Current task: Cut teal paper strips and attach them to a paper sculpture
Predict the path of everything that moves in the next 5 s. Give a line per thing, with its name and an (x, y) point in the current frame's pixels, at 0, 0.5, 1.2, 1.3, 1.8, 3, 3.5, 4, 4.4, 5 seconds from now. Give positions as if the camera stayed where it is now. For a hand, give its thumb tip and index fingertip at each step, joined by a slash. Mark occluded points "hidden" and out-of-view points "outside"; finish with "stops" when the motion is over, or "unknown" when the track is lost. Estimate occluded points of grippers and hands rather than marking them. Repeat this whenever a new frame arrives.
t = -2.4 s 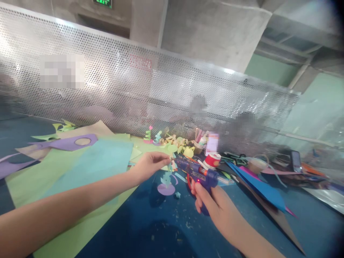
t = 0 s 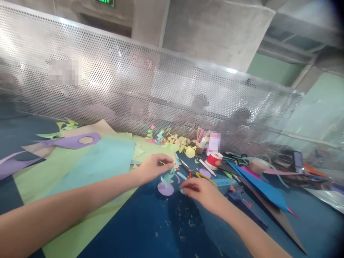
teal spiral paper sculpture on a purple base: (167, 180) (168, 182) (168, 182) (167, 183) (168, 182) (175, 191) (175, 192) (174, 192) (176, 195) (175, 200)
small teal paper star: (182, 191) (189, 193) (186, 195) (187, 196) (186, 198) (189, 173) (187, 175) (186, 177) (184, 169) (187, 175)
left hand: (174, 165)/(174, 165) (175, 167)/(175, 167) (175, 167)/(175, 168) (175, 167)/(175, 168) (175, 166)/(175, 167) (183, 176)/(183, 176) (182, 178)/(183, 179) (181, 178)/(186, 180) (184, 173)/(185, 177) (186, 178)/(186, 181)
right hand: (185, 190)/(180, 190) (194, 186)/(186, 184) (184, 188)/(186, 198) (186, 185)/(187, 197) (189, 202)/(185, 196) (188, 178)/(190, 176) (186, 179)/(189, 178) (183, 182)/(187, 178) (186, 181)/(188, 169) (191, 179)/(185, 171)

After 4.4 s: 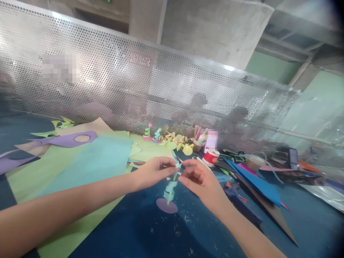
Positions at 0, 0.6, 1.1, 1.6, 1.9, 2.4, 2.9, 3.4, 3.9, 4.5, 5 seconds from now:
teal spiral paper sculpture on a purple base: (170, 191) (169, 196) (173, 184) (163, 162) (148, 141) (140, 129) stops
teal paper sheet: (93, 163) (93, 163) (93, 163) (93, 163) (93, 163) (93, 163) (93, 163) (93, 163) (92, 167) (85, 167) (88, 169)
left hand: (179, 170)/(180, 173) (181, 174)/(181, 177) (176, 164)/(176, 166) (164, 152)/(163, 151) (150, 134)/(150, 133) (141, 123)/(140, 121) unknown
right hand: (181, 177)/(183, 165) (185, 176)/(179, 168) (184, 174)/(181, 172) (178, 189)/(175, 185) (174, 194)/(169, 193) (172, 193)/(167, 192) (171, 191)/(167, 190) (172, 191)/(169, 191) (192, 181)/(195, 174) (189, 181)/(196, 177) (188, 182)/(193, 176)

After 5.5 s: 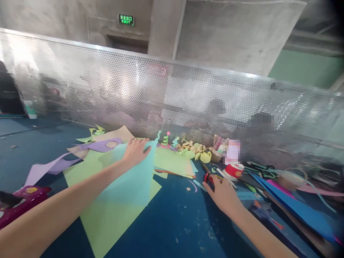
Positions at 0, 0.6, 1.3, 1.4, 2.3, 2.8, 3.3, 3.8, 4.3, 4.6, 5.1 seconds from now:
scissors with red and yellow handles: (210, 178) (217, 182) stops
teal paper sheet: (129, 176) (145, 200) (168, 187) (167, 186) (172, 189) (172, 186) (169, 187) (169, 187) (170, 187) (170, 188) (172, 185)
left hand: (150, 147)/(150, 140) (182, 180)/(188, 167) (189, 223)/(181, 213) (184, 223)/(181, 217) (168, 210)/(168, 212) (167, 207)/(180, 205) (200, 232)/(201, 219) (202, 237)/(203, 218) (202, 237)/(203, 218) (202, 239)/(202, 219) (178, 208)/(182, 210)
right hand: (207, 182)/(213, 177) (183, 207)/(172, 194) (184, 216)/(185, 218) (185, 219)/(185, 216) (203, 211)/(207, 215) (202, 212)/(207, 215) (202, 212)/(210, 213) (210, 213)/(216, 213) (220, 214)/(224, 209) (211, 198)/(217, 198) (201, 210)/(205, 211)

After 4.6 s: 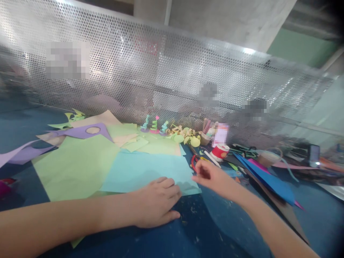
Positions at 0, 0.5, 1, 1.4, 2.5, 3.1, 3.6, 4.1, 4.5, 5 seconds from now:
teal paper sheet: (150, 172) (153, 169) (153, 169) (153, 169) (161, 173) (158, 174) (158, 174) (158, 175) stops
left hand: (181, 217)/(183, 199) (159, 191)/(163, 192) (155, 191)/(168, 196) (154, 194)/(166, 199) (158, 197)/(161, 198) (147, 201)/(154, 200) (145, 200)/(156, 202) (145, 200)/(154, 203) (145, 202)/(152, 201) (131, 201)/(138, 200)
right hand: (193, 178)/(199, 178) (183, 190)/(186, 191) (185, 194)/(171, 196) (193, 197)/(178, 196) (172, 201)/(165, 203) (173, 200)/(162, 199) (175, 204)/(159, 201) (204, 196)/(195, 198) (166, 202)/(154, 202) (160, 206)/(147, 203)

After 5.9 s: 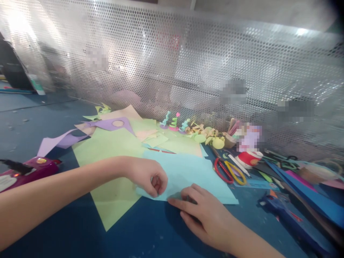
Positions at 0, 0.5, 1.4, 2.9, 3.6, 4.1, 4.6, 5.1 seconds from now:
left hand: (155, 197)/(161, 198) (148, 194)/(154, 194) (138, 197)/(143, 196) (134, 201)/(138, 190) (134, 199)/(139, 190) (136, 193)/(141, 193) (165, 205)/(165, 197) (147, 200)/(156, 196)
right hand: (184, 213)/(167, 202) (176, 215)/(161, 201) (160, 213)/(146, 203) (184, 216)/(167, 204) (221, 213)/(203, 204) (216, 212)/(198, 202) (184, 215)/(167, 202) (225, 214)/(208, 205)

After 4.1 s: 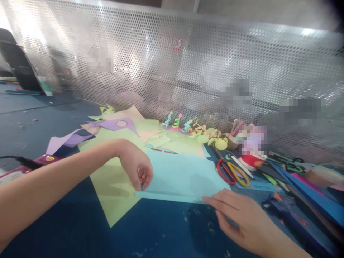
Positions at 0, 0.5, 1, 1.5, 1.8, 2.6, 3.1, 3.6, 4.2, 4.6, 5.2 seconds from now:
teal paper sheet: (183, 178) (183, 177) (183, 177) (184, 177) (183, 177) (176, 155) (187, 171) (188, 172) (197, 177) (195, 177) (190, 164)
left hand: (140, 191)/(144, 190) (167, 203)/(168, 196) (150, 198)/(159, 194) (134, 194)/(150, 186) (134, 194)/(151, 186) (166, 121)/(172, 140) (176, 140)/(185, 150) (176, 147)/(177, 150) (188, 155)/(190, 160) (187, 154)/(189, 161) (173, 142)/(175, 143)
right hand: (218, 212)/(200, 202) (186, 213)/(169, 201) (227, 214)/(210, 205) (246, 214)/(233, 208) (248, 211)/(243, 212) (227, 178)/(224, 176) (213, 160)/(218, 169) (216, 159)/(221, 167) (232, 152)/(228, 157) (239, 149)/(230, 155) (222, 156)/(219, 165)

